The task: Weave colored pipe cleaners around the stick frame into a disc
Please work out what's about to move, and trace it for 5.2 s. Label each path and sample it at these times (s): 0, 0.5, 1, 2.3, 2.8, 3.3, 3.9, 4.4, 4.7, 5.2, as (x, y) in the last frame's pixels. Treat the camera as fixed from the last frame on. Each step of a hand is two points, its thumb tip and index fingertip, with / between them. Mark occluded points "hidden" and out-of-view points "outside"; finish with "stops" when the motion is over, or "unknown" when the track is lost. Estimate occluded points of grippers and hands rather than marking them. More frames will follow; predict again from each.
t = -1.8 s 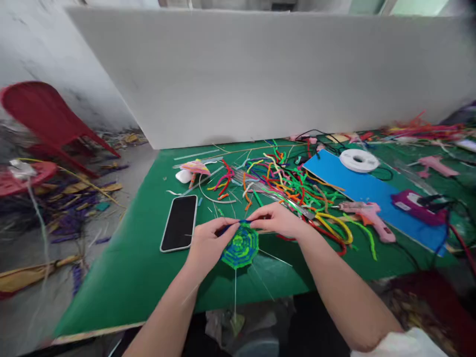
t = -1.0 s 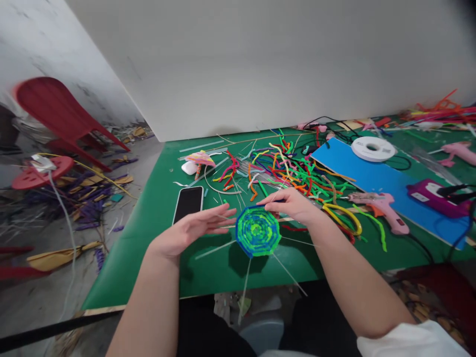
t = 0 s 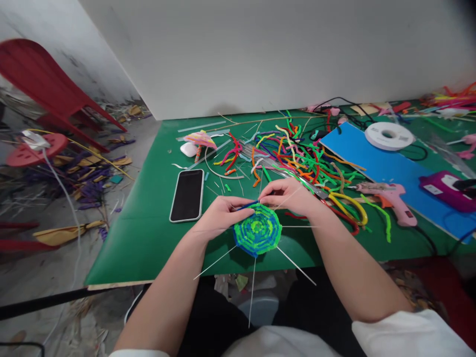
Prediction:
green and blue woven pipe cleaner disc on stick frame: (257, 229) (255, 228) (254, 229) (262, 238) (256, 245) (250, 257) (252, 231) (250, 222) stops
left hand: (255, 212)/(258, 203) (254, 210)/(256, 209) (254, 210)/(255, 210) (258, 216)/(258, 221) (259, 222)/(260, 222) (259, 232)/(254, 235) (251, 211)/(250, 214) (248, 205)/(250, 199) (254, 206)/(252, 200) (252, 203)/(249, 201)
right hand: (261, 202)/(260, 201) (265, 206)/(266, 205) (266, 208)/(262, 207) (257, 211)/(265, 211) (259, 217)/(252, 216) (260, 223)/(251, 226) (264, 207)/(263, 208) (269, 211)/(256, 199) (263, 208)/(256, 199) (266, 207)/(256, 197)

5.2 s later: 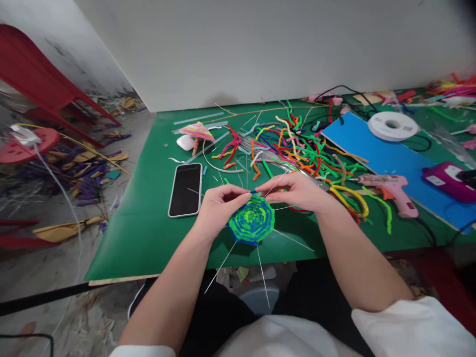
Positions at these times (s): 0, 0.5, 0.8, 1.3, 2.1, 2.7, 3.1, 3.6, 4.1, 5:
green and blue woven pipe cleaner disc on stick frame: (251, 217) (250, 221) (251, 221) (252, 224) (252, 224) (251, 220) (252, 229) (252, 235) (254, 229) (254, 221)
left hand: (252, 197)/(249, 195) (252, 198)/(249, 196) (252, 199)/(250, 197) (254, 201)/(253, 199) (254, 200)/(252, 198) (251, 198)/(248, 195) (253, 202)/(252, 200) (257, 206)/(255, 205) (255, 203)/(253, 201) (253, 202)/(252, 197)
right hand: (267, 201)/(256, 191) (264, 200)/(262, 199) (267, 202)/(260, 198) (269, 205)/(263, 201) (268, 207)/(258, 201) (268, 204)/(259, 200) (270, 204)/(261, 200) (270, 215)/(266, 210) (268, 214)/(259, 201) (267, 203)/(262, 201)

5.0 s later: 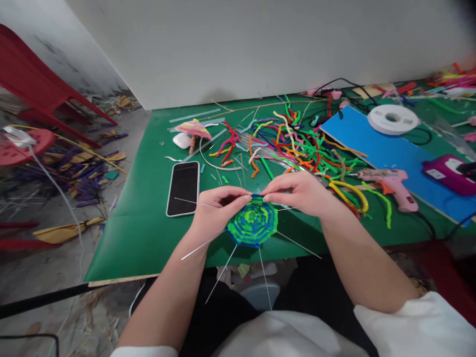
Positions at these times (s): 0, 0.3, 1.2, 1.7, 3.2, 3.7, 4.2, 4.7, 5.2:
green and blue woven pipe cleaner disc on stick frame: (252, 219) (251, 218) (253, 224) (254, 239) (238, 170) (256, 169) (254, 181) (252, 201) (246, 182)
left hand: (251, 200)/(250, 195) (250, 199)/(250, 195) (252, 202)/(252, 197) (256, 209)/(256, 206) (245, 196)/(252, 181) (255, 216)/(278, 192) (259, 203)/(258, 191) (262, 202)/(258, 189) (242, 185)/(243, 183)
right hand: (265, 201)/(260, 199) (264, 200)/(258, 199) (268, 201)/(259, 196) (270, 214)/(260, 208) (261, 184)/(245, 178) (272, 188)/(270, 177) (265, 197)/(265, 189) (266, 200)/(262, 197) (258, 207)/(252, 201)

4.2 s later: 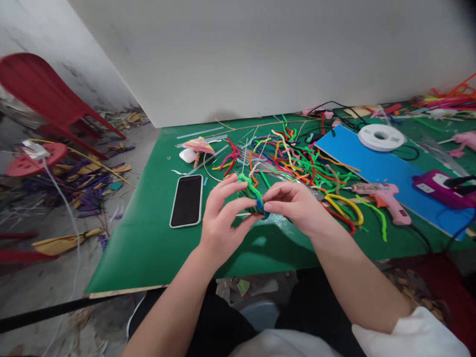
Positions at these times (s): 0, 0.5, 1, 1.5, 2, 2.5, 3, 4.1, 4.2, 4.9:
green and blue woven pipe cleaner disc on stick frame: (253, 194) (251, 213) (245, 196) (237, 199) (238, 200) (239, 202) (245, 213) (248, 208) (249, 208) (246, 199)
left hand: (257, 214)/(256, 203) (260, 213)/(256, 202) (242, 198)/(243, 196) (235, 192)/(234, 189) (245, 201)/(245, 187) (244, 198)/(246, 193) (255, 207)/(261, 208) (245, 204)/(250, 207) (244, 204)/(249, 207) (246, 212)/(254, 207)
right hand: (262, 209)/(263, 202) (263, 212)/(260, 209) (256, 218)/(251, 213) (259, 204)/(255, 187) (257, 198)/(254, 196) (255, 201)/(252, 200) (256, 205)/(254, 202) (254, 210)/(251, 204) (253, 216)/(250, 208) (258, 208)/(256, 209)

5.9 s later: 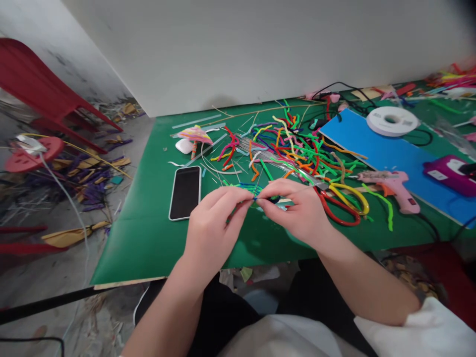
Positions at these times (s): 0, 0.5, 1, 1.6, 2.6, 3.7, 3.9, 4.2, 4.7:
green and blue woven pipe cleaner disc on stick frame: (248, 193) (254, 203) (252, 199) (254, 194) (262, 190) (264, 192) (265, 188) (271, 181) (273, 184)
right hand: (262, 201)/(258, 204) (258, 207)/(251, 209) (261, 201)/(258, 198) (262, 197)/(260, 198) (270, 196)/(272, 175) (268, 193)/(267, 193) (265, 196)/(266, 196) (268, 207)/(263, 206) (263, 217)/(260, 212)

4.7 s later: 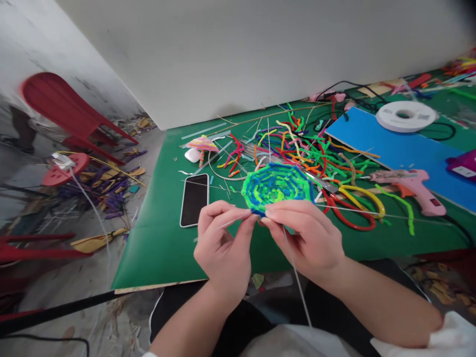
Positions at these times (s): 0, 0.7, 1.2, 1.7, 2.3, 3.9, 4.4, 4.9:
left hand: (253, 211)/(250, 210) (250, 214)/(248, 213) (248, 212)/(248, 212) (248, 211)/(249, 208) (248, 214)/(241, 218) unknown
right hand: (268, 224)/(264, 220) (266, 224)/(262, 220) (266, 221)/(262, 220) (265, 221)/(261, 218) (265, 222)/(263, 219) (269, 216)/(251, 202) (268, 223)/(247, 214) (266, 224)/(249, 221)

